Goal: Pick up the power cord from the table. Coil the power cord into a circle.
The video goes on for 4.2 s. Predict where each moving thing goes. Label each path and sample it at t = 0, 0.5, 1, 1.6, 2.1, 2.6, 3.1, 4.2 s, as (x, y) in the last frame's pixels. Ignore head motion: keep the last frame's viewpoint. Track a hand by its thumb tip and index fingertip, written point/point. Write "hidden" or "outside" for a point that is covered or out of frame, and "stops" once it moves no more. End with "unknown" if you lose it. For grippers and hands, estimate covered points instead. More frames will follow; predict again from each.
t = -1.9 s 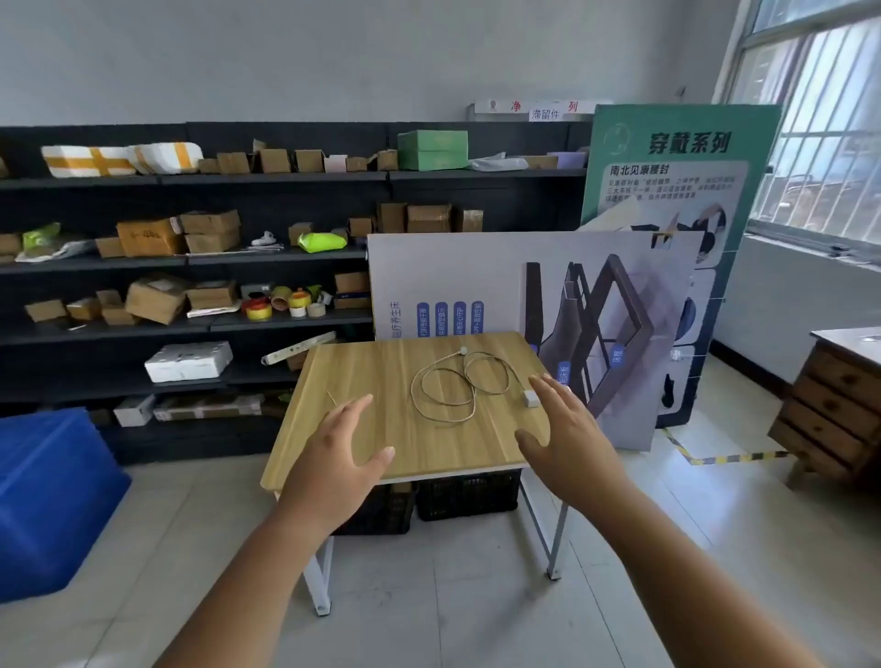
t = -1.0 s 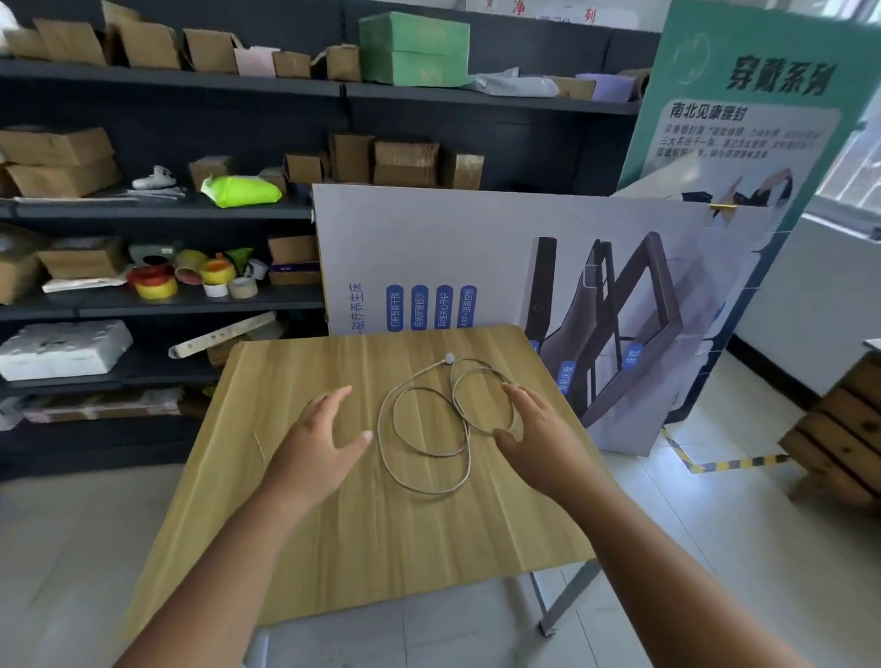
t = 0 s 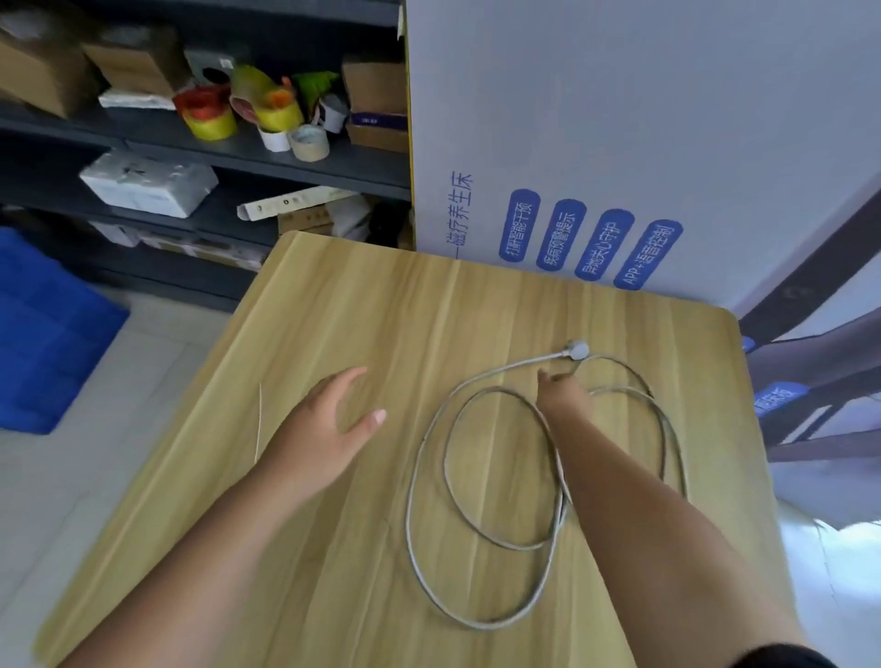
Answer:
grey power cord: (516, 475) (511, 470) (479, 517) outside outside outside hidden hidden
left hand: (379, 409)/(364, 365) (354, 429)/(355, 411) (419, 434)/(429, 496) (353, 336)/(382, 327) unknown
right hand: (542, 372)/(540, 393) (517, 356)/(517, 364) (558, 232)/(517, 236) outside/(864, 597) outside/(683, 501) unknown

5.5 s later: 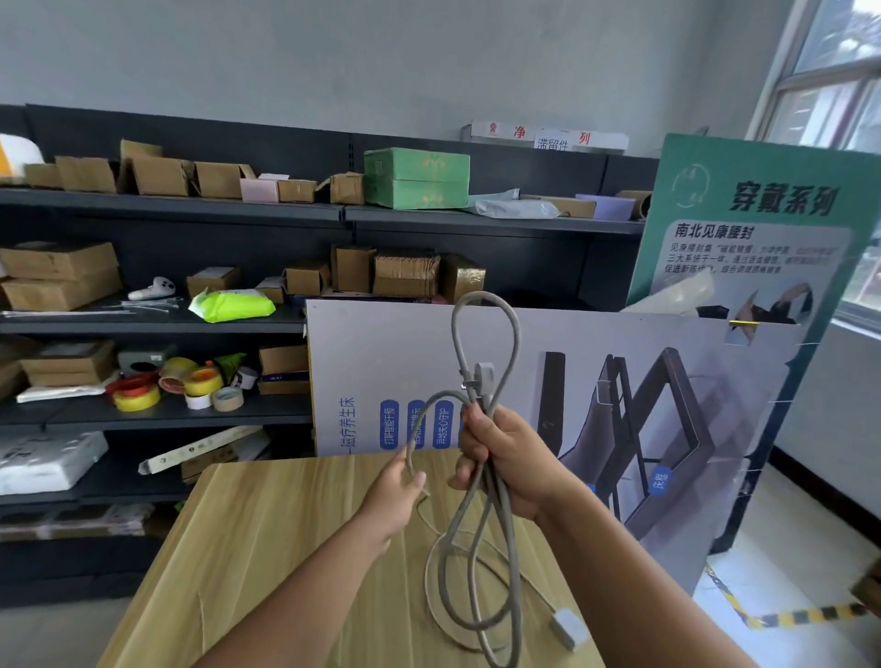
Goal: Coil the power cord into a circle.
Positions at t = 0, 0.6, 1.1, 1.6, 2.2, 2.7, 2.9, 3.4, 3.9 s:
grey power cord: (485, 489) (485, 487) (480, 466) (493, 456) (528, 466) (521, 453) (492, 455) (490, 467) (522, 450)
left hand: (423, 475)/(419, 443) (446, 375)/(437, 376) (414, 396)/(416, 400) (428, 508)/(420, 506) (339, 397)/(347, 397) (414, 398)/(417, 375) (470, 421)/(477, 372) (485, 428)/(482, 423) (416, 462)/(419, 437)
right hand: (465, 403)/(470, 430) (440, 445)/(458, 443) (453, 418)/(455, 440) (461, 392)/(472, 412) (494, 425)/(503, 434) (502, 402)/(504, 414) (473, 391)/(463, 409) (465, 402)/(459, 418) (493, 400)/(517, 411)

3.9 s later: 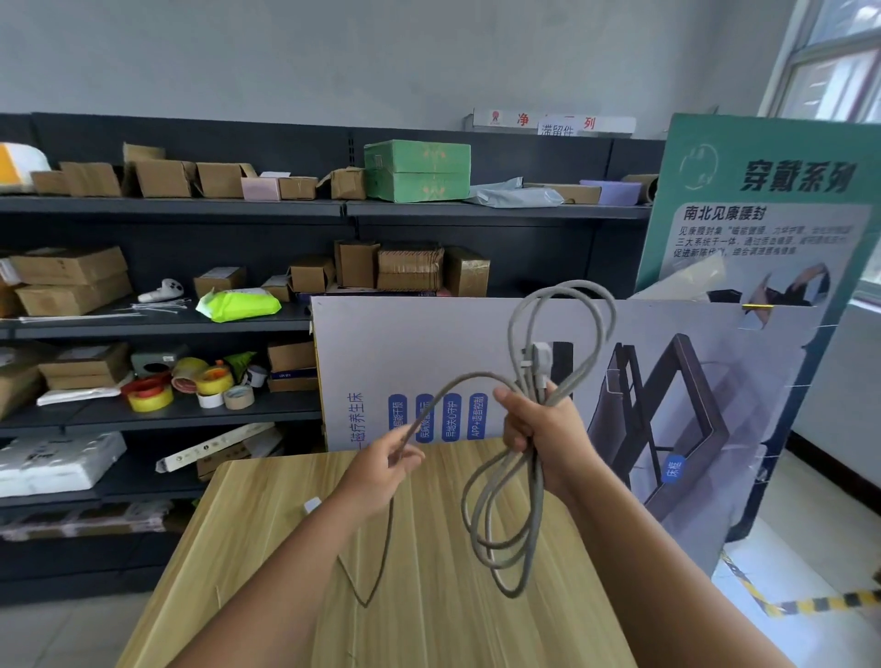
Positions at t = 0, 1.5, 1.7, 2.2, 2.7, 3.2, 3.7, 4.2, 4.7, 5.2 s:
grey power cord: (526, 441) (535, 415) (558, 433) (510, 470) (506, 465) (524, 455) (509, 455) (502, 476) (447, 517) (226, 552)
white cable tie: (218, 596) (218, 596) (218, 596) (218, 596) (218, 596) (218, 596) (218, 596) (218, 596) (218, 596) (188, 618)
left hand: (420, 455)/(424, 430) (467, 529)/(472, 525) (397, 469)/(409, 480) (466, 414)/(466, 382) (481, 431)/(478, 419) (437, 423)/(436, 399) (529, 449)/(509, 399) (521, 507)/(511, 427) (449, 517)/(438, 487) (248, 528)/(241, 561)
right hand: (494, 392)/(518, 402) (502, 357)/(521, 383) (523, 385)/(548, 403) (486, 426)/(488, 437) (482, 415)/(480, 425) (488, 410)/(508, 420) (480, 398)/(487, 412) (480, 420)/(474, 418) (424, 477)/(418, 485) (292, 538)/(276, 547)

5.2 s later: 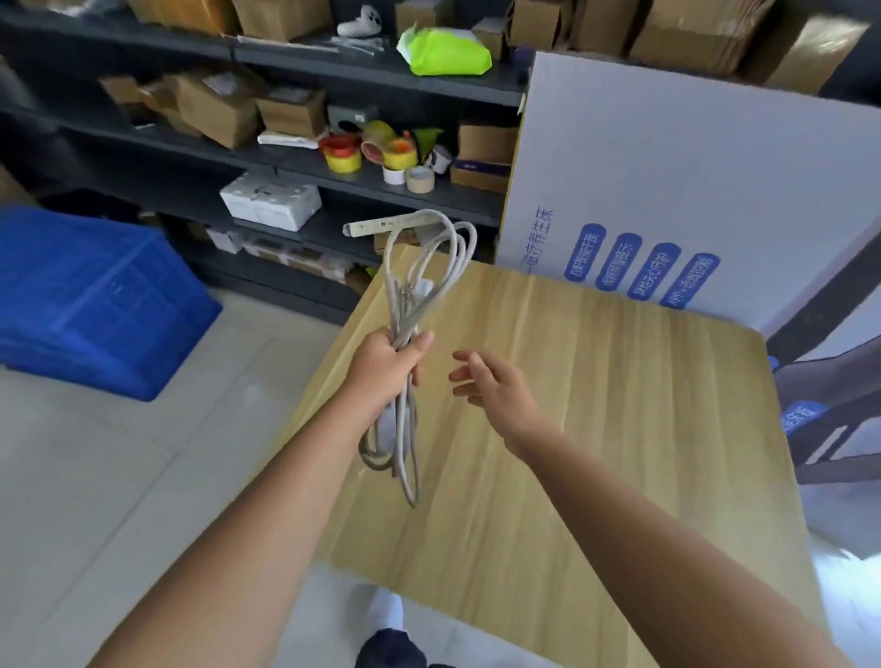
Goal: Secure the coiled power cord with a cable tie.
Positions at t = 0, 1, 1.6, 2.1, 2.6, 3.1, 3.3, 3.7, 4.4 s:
grey power cord: (406, 347) (305, 380) (503, 357) (653, 350) (707, 349) (667, 352) (665, 353) (675, 365) (667, 328)
white cable tie: (376, 417) (350, 400) hidden hidden (872, 531) outside outside outside outside
left hand: (429, 332)/(418, 361) (327, 371)/(315, 390) (539, 352)/(518, 367) (712, 351)/(692, 369) (785, 344)/(764, 363) (734, 358)/(720, 338) (746, 372)/(742, 340) (756, 369)/(717, 383) (643, 315)/(672, 314)
right hand: (470, 358)/(452, 359) (358, 398)/(364, 401) (566, 337)/(553, 334) (695, 337)/(674, 339) (722, 339)/(697, 340) (700, 332)/(677, 318) (699, 337)/(683, 312) (705, 341)/(703, 298) (631, 319)/(621, 285)

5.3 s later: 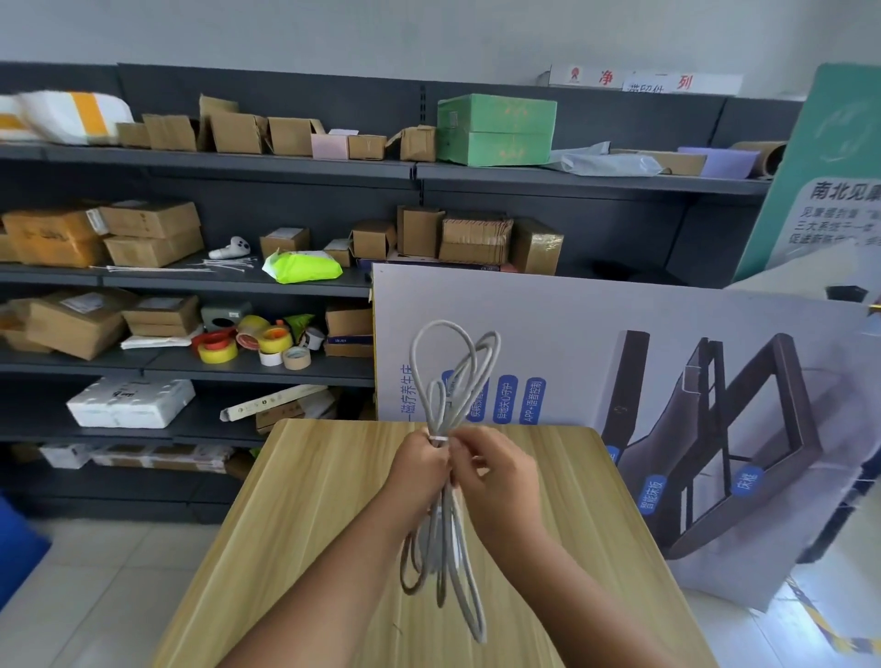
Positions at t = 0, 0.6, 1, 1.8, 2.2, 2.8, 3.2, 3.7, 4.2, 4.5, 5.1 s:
grey power cord: (443, 468) (447, 447) (446, 447) (435, 463) (439, 462) (438, 465) (438, 452) (442, 449) (409, 444) (440, 460) (443, 466)
white cable tie: (439, 438) (480, 418) (485, 416) (477, 420) (478, 421) (477, 426) (462, 420) (478, 428) (466, 413) (490, 417) (484, 444)
left hand: (459, 441)/(462, 453) (480, 427)/(484, 415) (481, 424)/(485, 413) (472, 420)/(481, 405) (476, 420)/(485, 405) (478, 425)/(482, 410) (469, 425)/(465, 404) (471, 428)/(463, 406) (439, 416)/(434, 401) (472, 435)/(470, 421) (482, 429)/(474, 415)
right hand: (455, 440)/(446, 440) (501, 426)/(492, 436) (543, 425)/(517, 423) (516, 418)/(514, 413) (514, 419)/(511, 415) (509, 423)/(506, 419) (480, 439)/(480, 414) (510, 439)/(511, 452) (493, 449)/(510, 413) (501, 421)/(504, 422) (484, 433)/(484, 445)

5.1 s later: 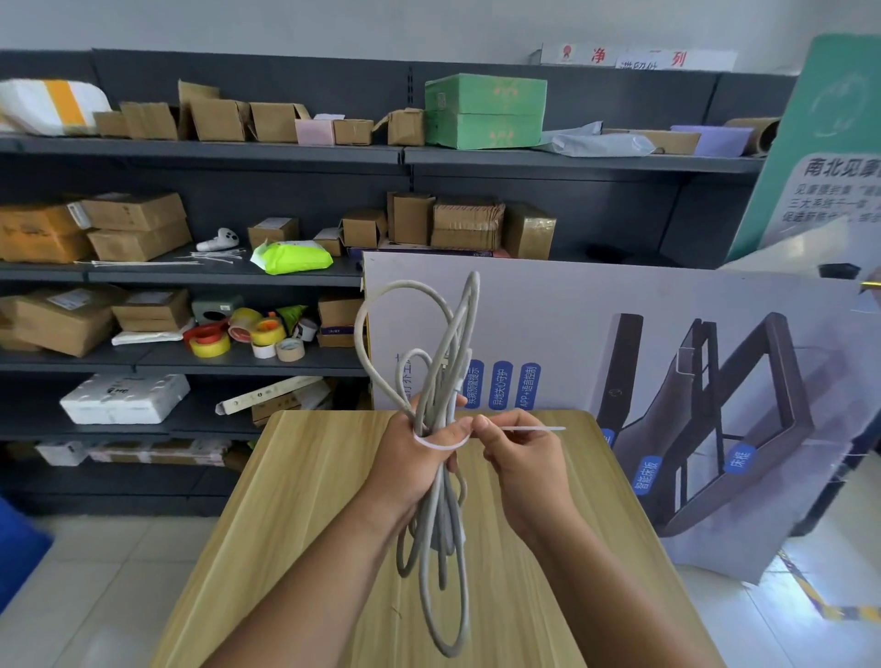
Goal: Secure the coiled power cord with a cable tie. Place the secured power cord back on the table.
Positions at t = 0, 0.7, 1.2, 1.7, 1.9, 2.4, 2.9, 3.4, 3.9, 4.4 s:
grey power cord: (434, 455) (437, 458) (445, 458) (453, 466) (445, 465) (444, 467) (439, 450) (455, 464) (476, 497) (458, 603)
white cable tie: (475, 431) (492, 425) (497, 433) (518, 435) (517, 438) (535, 434) (525, 416) (465, 558) (465, 528) (461, 648)
left hand: (472, 416)/(465, 403) (468, 424)/(472, 409) (464, 419)/(472, 404) (495, 431)/(483, 443) (475, 424)/(467, 431) (466, 425)/(470, 430) (461, 417)/(458, 398) (427, 429)/(417, 394) (372, 483)/(374, 463) (373, 596)/(376, 576)
right hand: (475, 420)/(475, 433) (521, 404)/(520, 422) (461, 453)/(470, 430) (491, 432)/(485, 434) (488, 436)/(496, 422) (534, 432)/(553, 410) (537, 420)/(542, 401) (535, 491)/(527, 469) (557, 469)/(549, 457) (527, 580)/(519, 566)

